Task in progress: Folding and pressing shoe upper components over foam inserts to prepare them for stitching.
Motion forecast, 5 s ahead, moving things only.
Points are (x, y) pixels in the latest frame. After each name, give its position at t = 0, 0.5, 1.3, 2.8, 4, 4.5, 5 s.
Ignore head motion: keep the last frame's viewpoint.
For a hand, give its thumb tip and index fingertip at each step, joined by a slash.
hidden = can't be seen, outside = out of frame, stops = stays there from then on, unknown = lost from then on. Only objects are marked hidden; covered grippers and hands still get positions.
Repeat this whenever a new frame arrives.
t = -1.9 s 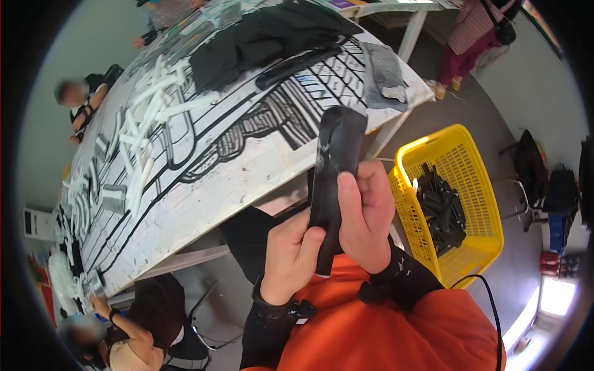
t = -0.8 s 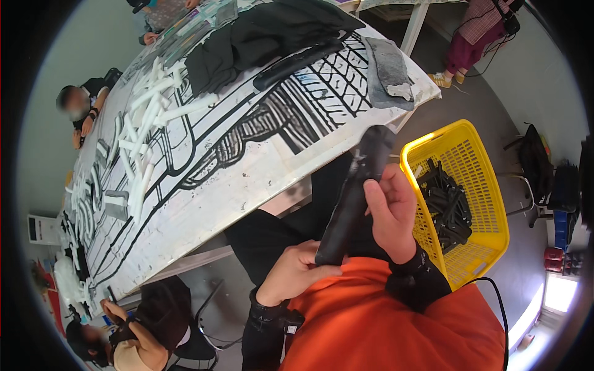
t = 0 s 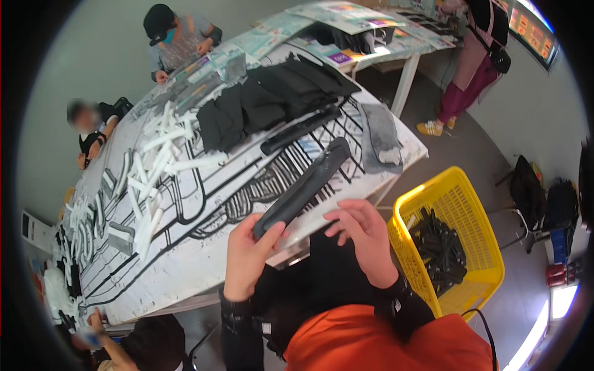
black folded padded shoe piece: (304, 188) (294, 141) (309, 142) stops
black and grey shoe piece with foam insert: (121, 237) (121, 237) (113, 234) (93, 227) (257, 255) (251, 251) (260, 257)
left hand: (281, 223)/(279, 221) (281, 158)/(252, 159) (142, 224)/(123, 226) (95, 226)/(92, 224) (246, 287)/(245, 269) (239, 267)/(223, 252) (266, 277)/(270, 269)
right hand: (341, 214)/(340, 205) (327, 225)/(326, 222) (311, 228)/(308, 227) (306, 246)/(303, 234) (304, 265)/(286, 251) (287, 248)/(292, 237) (288, 249)/(295, 236)

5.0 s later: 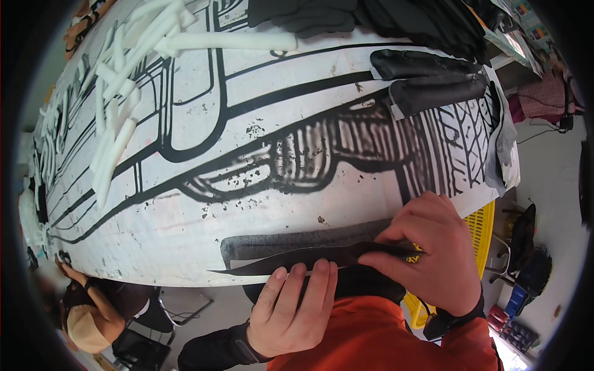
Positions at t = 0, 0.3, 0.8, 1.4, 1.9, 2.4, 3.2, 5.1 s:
black and grey shoe piece with foam insert: (314, 252) (312, 257) (312, 254) (315, 253) (316, 253) (344, 249) (397, 306) (413, 318)
left hand: (315, 285)/(323, 273) (326, 295)/(330, 277) (323, 280)/(325, 264) (322, 298)/(330, 259) (321, 298)/(331, 256) (315, 258)/(310, 230) (383, 315)/(371, 311) (408, 320)/(404, 314)
right hand: (371, 258)/(392, 245) (371, 264)/(393, 248) (372, 254)/(397, 247) (376, 246)/(402, 242) (375, 245)/(399, 235) (375, 249)/(397, 238) (413, 301)/(417, 291) (437, 303)/(447, 291)

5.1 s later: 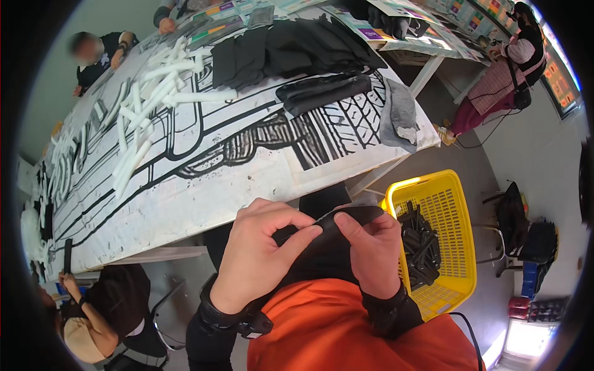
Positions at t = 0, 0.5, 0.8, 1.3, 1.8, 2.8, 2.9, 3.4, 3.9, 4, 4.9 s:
black and grey shoe piece with foam insert: (320, 234) (328, 227) (328, 225) (326, 223) (334, 194) (364, 225) (363, 226) (361, 228) (370, 223) (372, 228) (377, 225)
left hand: (314, 234)/(308, 228) (320, 229)/(313, 220) (318, 229)/(313, 222) (292, 221)/(288, 204) (313, 258)/(317, 243) (347, 230)/(344, 222) (346, 231)/(343, 225) (346, 230)/(346, 223) (358, 223)/(356, 215) (359, 222)/(357, 216) (368, 220)/(366, 210)
right hand: (338, 219)/(342, 207) (352, 212)/(356, 197) (351, 213)/(355, 199) (341, 239)/(355, 222) (355, 260)/(359, 212) (377, 225)/(382, 203) (377, 223)/(381, 204) (375, 218)/(377, 204) (388, 218)/(387, 197) (390, 215)/(387, 199) (382, 213)/(383, 203)

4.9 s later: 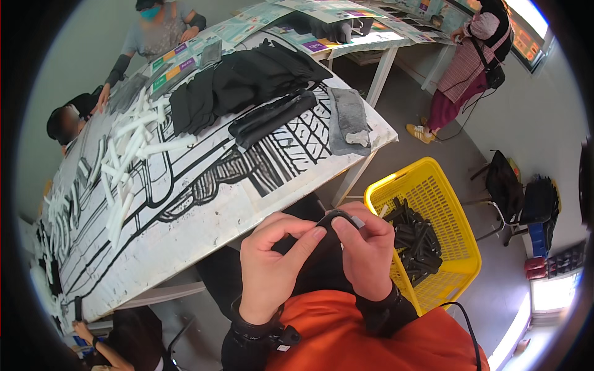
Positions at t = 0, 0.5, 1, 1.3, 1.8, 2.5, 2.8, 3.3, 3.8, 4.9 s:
black and grey shoe piece with foam insert: (329, 237) (330, 251) (308, 268) (302, 273) (299, 277) (295, 264) (306, 244) (310, 227) (316, 220) (440, 201)
left hand: (319, 234)/(315, 225) (322, 239)/(317, 231) (300, 239)/(295, 223) (300, 238)/(305, 225) (294, 231)/(293, 219) (291, 240)/(281, 253) (303, 255)/(279, 268) (305, 269)/(290, 270) (315, 297)/(314, 288) (322, 288)/(318, 249)
right hand: (333, 224)/(330, 214) (328, 232)/(325, 222) (314, 250)/(313, 237) (300, 261)/(307, 252) (294, 257)/(310, 253) (298, 237)/(304, 233) (318, 217)/(321, 209) (328, 186)/(328, 188) (336, 172)/(335, 174) (468, 193)/(475, 179)

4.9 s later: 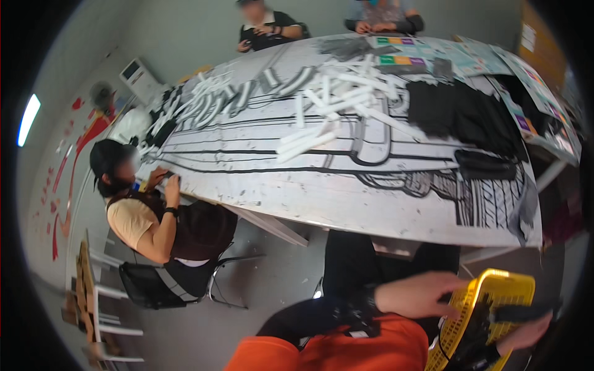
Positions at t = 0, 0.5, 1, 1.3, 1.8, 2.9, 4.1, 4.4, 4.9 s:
black and grey shoe piece with foam insert: (295, 83) (295, 83) (297, 57) (397, 199) (397, 219) (405, 223) (403, 223) stops
left hand: (455, 314)/(469, 285) (276, 99)/(275, 86) (278, 73)/(278, 66) (362, 213)/(370, 197) (381, 244)/(399, 216) (383, 240)/(392, 217) (400, 238)/(406, 222) (399, 238)/(406, 220) (399, 235)/(404, 224)
right hand: (541, 318)/(551, 310) (539, 270)/(549, 262) (524, 241)/(526, 239) (436, 257)/(447, 234) (426, 247)/(423, 226) (429, 248)/(437, 235) (430, 232)/(446, 227) stops

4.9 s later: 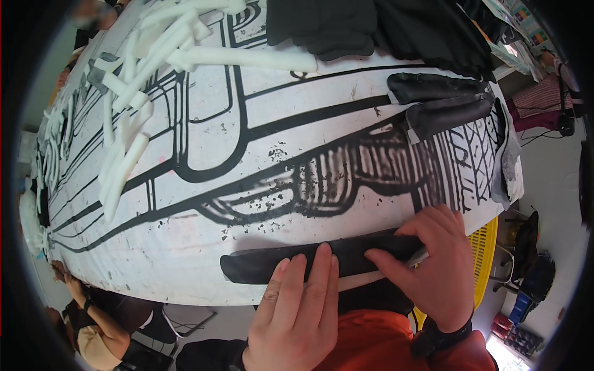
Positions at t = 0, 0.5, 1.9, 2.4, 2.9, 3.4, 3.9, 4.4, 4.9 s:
black and grey shoe piece with foam insert: (320, 260) (373, 295) (432, 347) (434, 347) (437, 345) (458, 335) (454, 343) (450, 347) (448, 343)
left hand: (325, 287)/(327, 266) (342, 306)/(337, 283) (409, 362)/(409, 358) (413, 361)/(410, 355) (425, 361)/(420, 355) (448, 343)/(450, 334) (443, 350)/(444, 345) (440, 352)/(442, 348) (438, 353)/(440, 349)
right hand: (377, 252)/(406, 243) (395, 300)/(429, 289) (440, 339)/(453, 321) (452, 334)/(461, 322) (449, 329)/(454, 322) (463, 333)/(478, 317) (473, 334)/(475, 321) (468, 337)/(473, 324) (472, 322)/(470, 318)

